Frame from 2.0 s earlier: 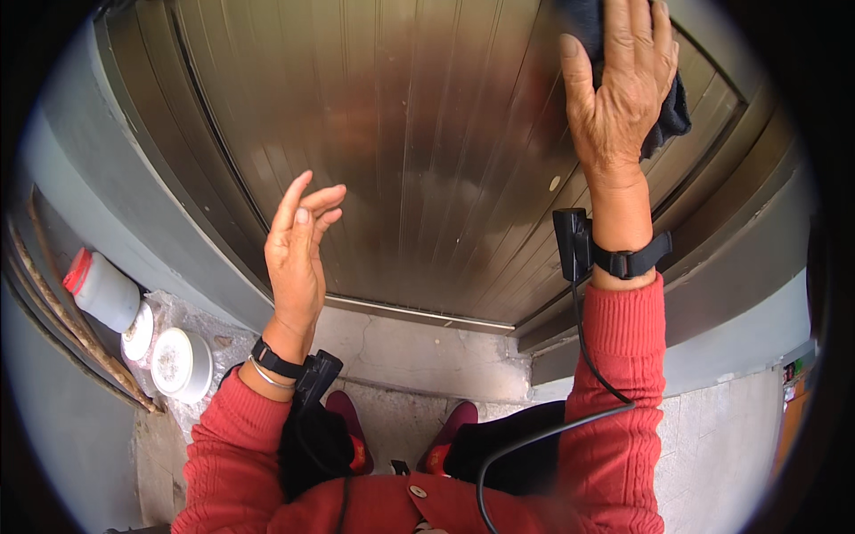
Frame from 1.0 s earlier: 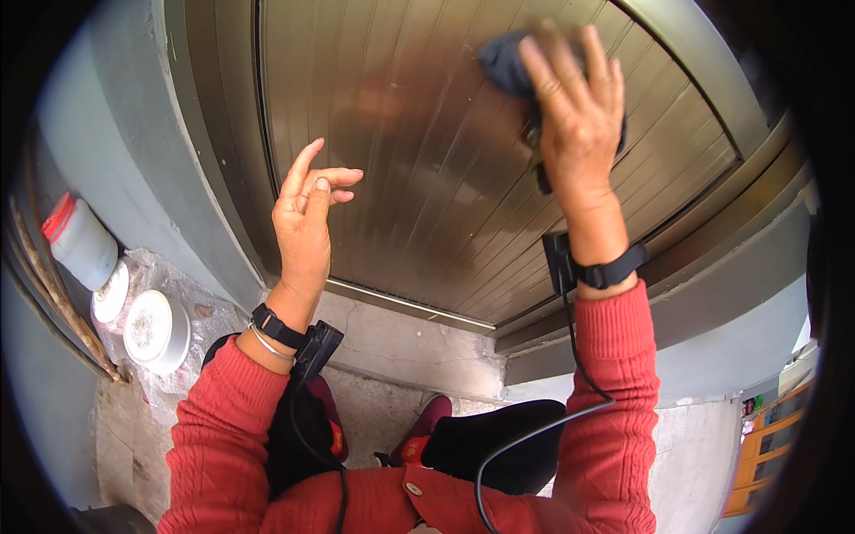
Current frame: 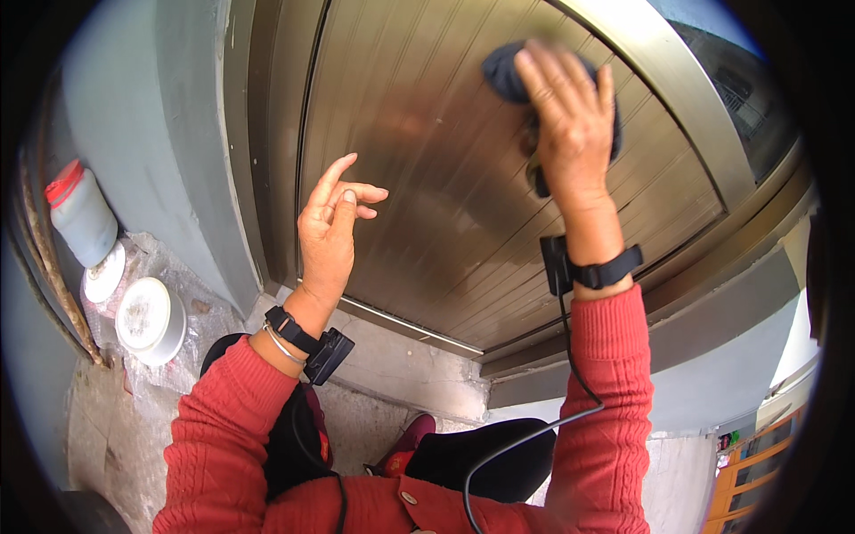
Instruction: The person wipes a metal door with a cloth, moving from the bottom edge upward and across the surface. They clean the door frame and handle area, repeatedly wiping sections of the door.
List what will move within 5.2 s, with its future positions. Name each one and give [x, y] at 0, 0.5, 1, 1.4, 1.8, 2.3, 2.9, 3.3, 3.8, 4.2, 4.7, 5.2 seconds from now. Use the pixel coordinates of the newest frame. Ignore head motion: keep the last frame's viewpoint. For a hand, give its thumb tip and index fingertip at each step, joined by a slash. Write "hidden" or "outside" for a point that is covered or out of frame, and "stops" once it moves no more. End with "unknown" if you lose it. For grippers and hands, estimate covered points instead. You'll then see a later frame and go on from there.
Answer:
dark blue and green cloth: [550, 104] [430, 251] [535, 89] [410, 249] [391, 286] [472, 162] [380, 305] [419, 253] [389, 305] [386, 253] [374, 286] [448, 246]
left hand: [354, 186]/[354, 153] [344, 180]/[344, 149] [298, 162]/[300, 130] [290, 164]/[295, 132] [306, 164]/[310, 135] [289, 155]/[286, 124] [300, 165]/[296, 136] [306, 165]/[304, 131] [318, 168]/[317, 137] [311, 162]/[312, 129] [297, 163]/[292, 130] [310, 166]/[310, 132]
right hand: [543, 100]/[518, 56] [409, 274]/[388, 246] [521, 68]/[496, 28] [399, 272]/[370, 248] [373, 306]/[354, 287] [463, 168]/[437, 130] [365, 320]/[349, 301] [413, 274]/[391, 248] [377, 321]/[359, 302] [366, 276]/[353, 253] [362, 308]/[346, 288] [436, 267]/[412, 238]

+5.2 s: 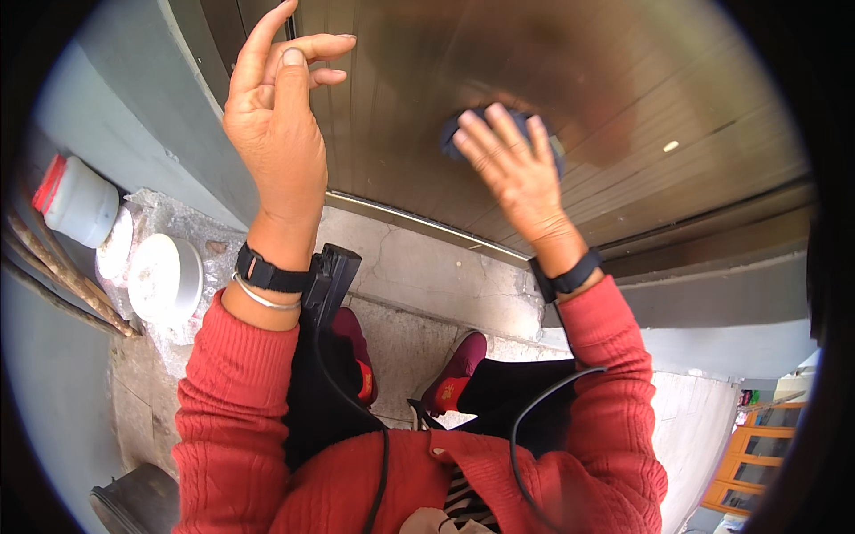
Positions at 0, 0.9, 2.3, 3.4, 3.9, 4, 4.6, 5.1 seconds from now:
dark blue and green cloth: [505, 140] [524, 156] [428, 220] [446, 221] [547, 133] [577, 105] [457, 217] [530, 181]
left hand: [293, 45]/[290, 6] [537, 173]/[515, 72] [427, 236]/[457, 240] [447, 236]/[472, 234] [530, 134]/[572, 146] [548, 100]/[607, 111] [455, 240]/[479, 237] [522, 193]/[549, 194]
right hand: [491, 166]/[458, 131] [533, 150]/[567, 104] [620, 330]/[617, 304] [613, 358]/[617, 334] [610, 366]/[617, 337] [609, 368]/[616, 339] [606, 373]/[615, 345] [603, 377]/[616, 345]

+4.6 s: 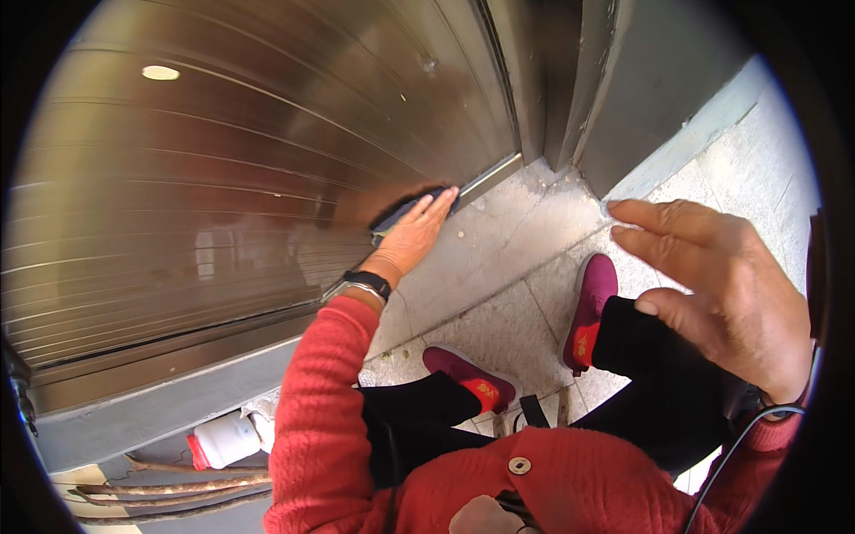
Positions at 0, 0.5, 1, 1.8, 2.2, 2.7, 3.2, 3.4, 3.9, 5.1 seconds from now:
dark blue and green cloth: [407, 210] [334, 180] [49, 205] [403, 175] [426, 198] [349, 159] [420, 190] [432, 194] [346, 63] [395, 41]
left hand: [429, 226]/[445, 197] [348, 193]/[367, 155] unknown
right hand: [643, 309]/[634, 236] [644, 314]/[624, 249] [644, 312]/[628, 251] [645, 314]/[627, 236] [651, 316]/[636, 241] [659, 310]/[643, 250] [652, 316]/[638, 248] [648, 317]/[633, 249] [654, 332]/[639, 264] [655, 335]/[637, 263]

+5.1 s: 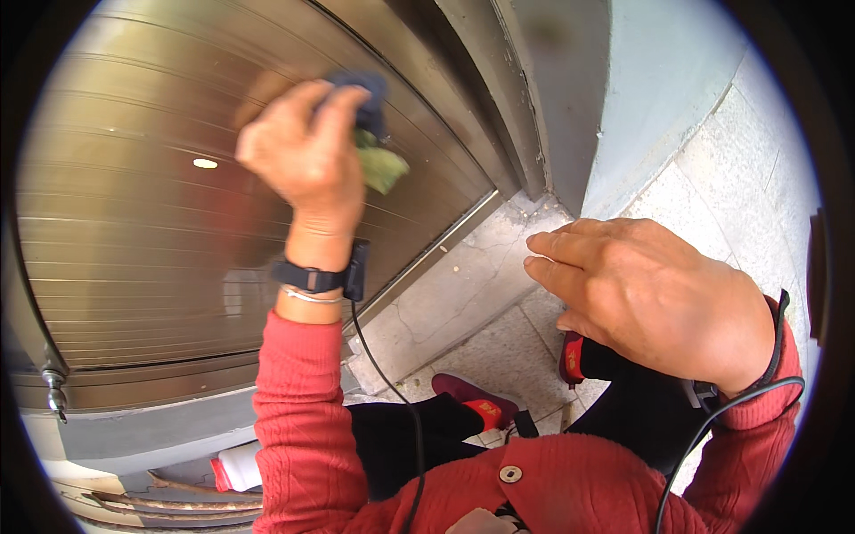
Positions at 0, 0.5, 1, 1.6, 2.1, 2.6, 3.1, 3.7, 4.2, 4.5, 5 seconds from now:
dark blue and green cloth: [355, 127] [430, 189] [443, 195] [404, 147] [458, 198] [424, 167] outside [450, 164] [402, 98] [356, 60] [432, 140]
left hand: [340, 110]/[356, 93] [470, 191]/[473, 182] [475, 197]/[481, 191] [423, 135]/[440, 125] [497, 205]/[495, 204] [448, 164]/[459, 152] outside [478, 171]/[490, 145] [415, 108]/[440, 78] [370, 52]/[395, 14] [456, 151]/[473, 124]
right hand: [584, 324]/[555, 266] [605, 323]/[575, 265] [601, 302]/[576, 256] [609, 312]/[585, 263] [600, 295]/[580, 242] [596, 277]/[580, 237] [598, 286]/[590, 268] [608, 299]/[589, 249] [602, 292]/[590, 244] [604, 286]/[594, 245] [591, 272]/[590, 239]

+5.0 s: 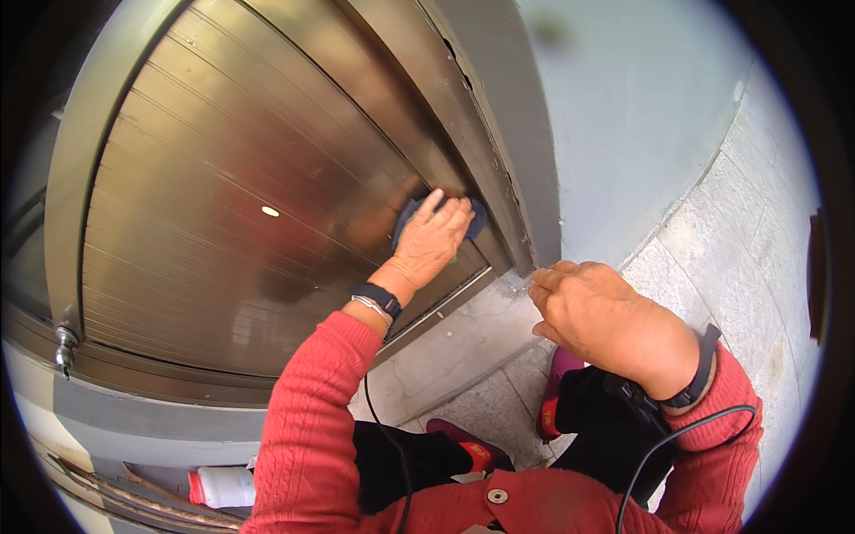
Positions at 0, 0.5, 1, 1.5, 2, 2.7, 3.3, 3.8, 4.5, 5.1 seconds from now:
dark blue and green cloth: [438, 220] [315, 137] [412, 238] [316, 137] [305, 139] [447, 273] outside [462, 92] [530, 250] [521, 314]
left hand: [456, 231]/[472, 210] [313, 135]/[328, 93] [433, 239]/[442, 219] [296, 137]/[311, 93] [309, 149]/[321, 94] [464, 285]/[475, 265] outside [461, 109]/[437, 47] [522, 259]/[529, 228] [510, 307]/[512, 308]
right hand: [547, 325]/[547, 301] [555, 326]/[550, 308] [552, 322]/[556, 312] [550, 337]/[546, 296] [551, 340]/[539, 297] [558, 337]/[554, 301] [537, 319]/[533, 284] [540, 328]/[531, 292] [555, 332]/[548, 299] [557, 333]/[539, 293]

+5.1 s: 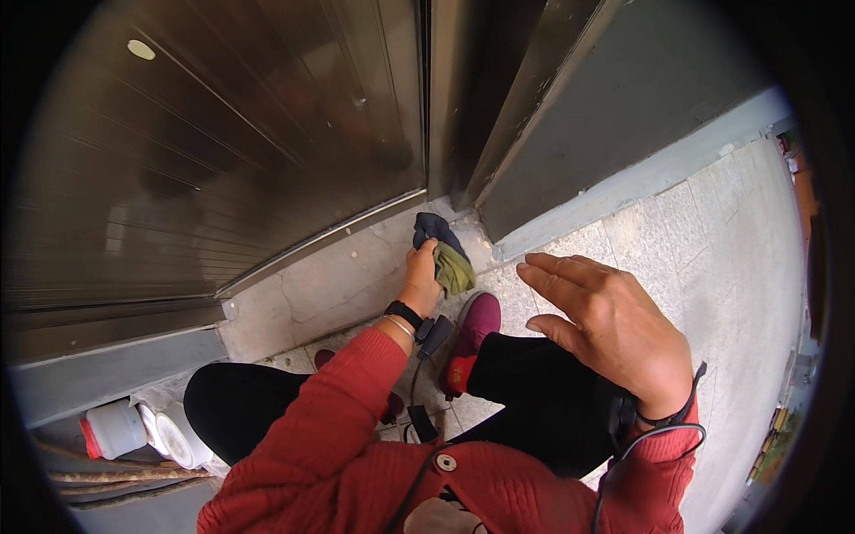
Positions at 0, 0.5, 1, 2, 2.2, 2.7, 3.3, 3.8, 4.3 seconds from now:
dark blue and green cloth: [442, 251] [470, 217] [476, 205] [479, 198] [495, 140] outside [467, 178] [443, 252] [422, 146]
left hand: [433, 240]/[432, 241] [465, 208]/[470, 202] [461, 181]/[473, 171] [469, 174]/[482, 167] [480, 83]/[489, 68] outside [471, 185]/[489, 175] [443, 243]/[433, 230] [418, 150]/[446, 127]
right hand: [539, 326]/[529, 269] [537, 334]/[525, 277] [540, 333]/[525, 279] [534, 332]/[521, 280] [532, 314]/[520, 267] [549, 325]/[535, 280] [548, 327]/[535, 281] [557, 321]/[544, 271] [558, 318]/[554, 275]

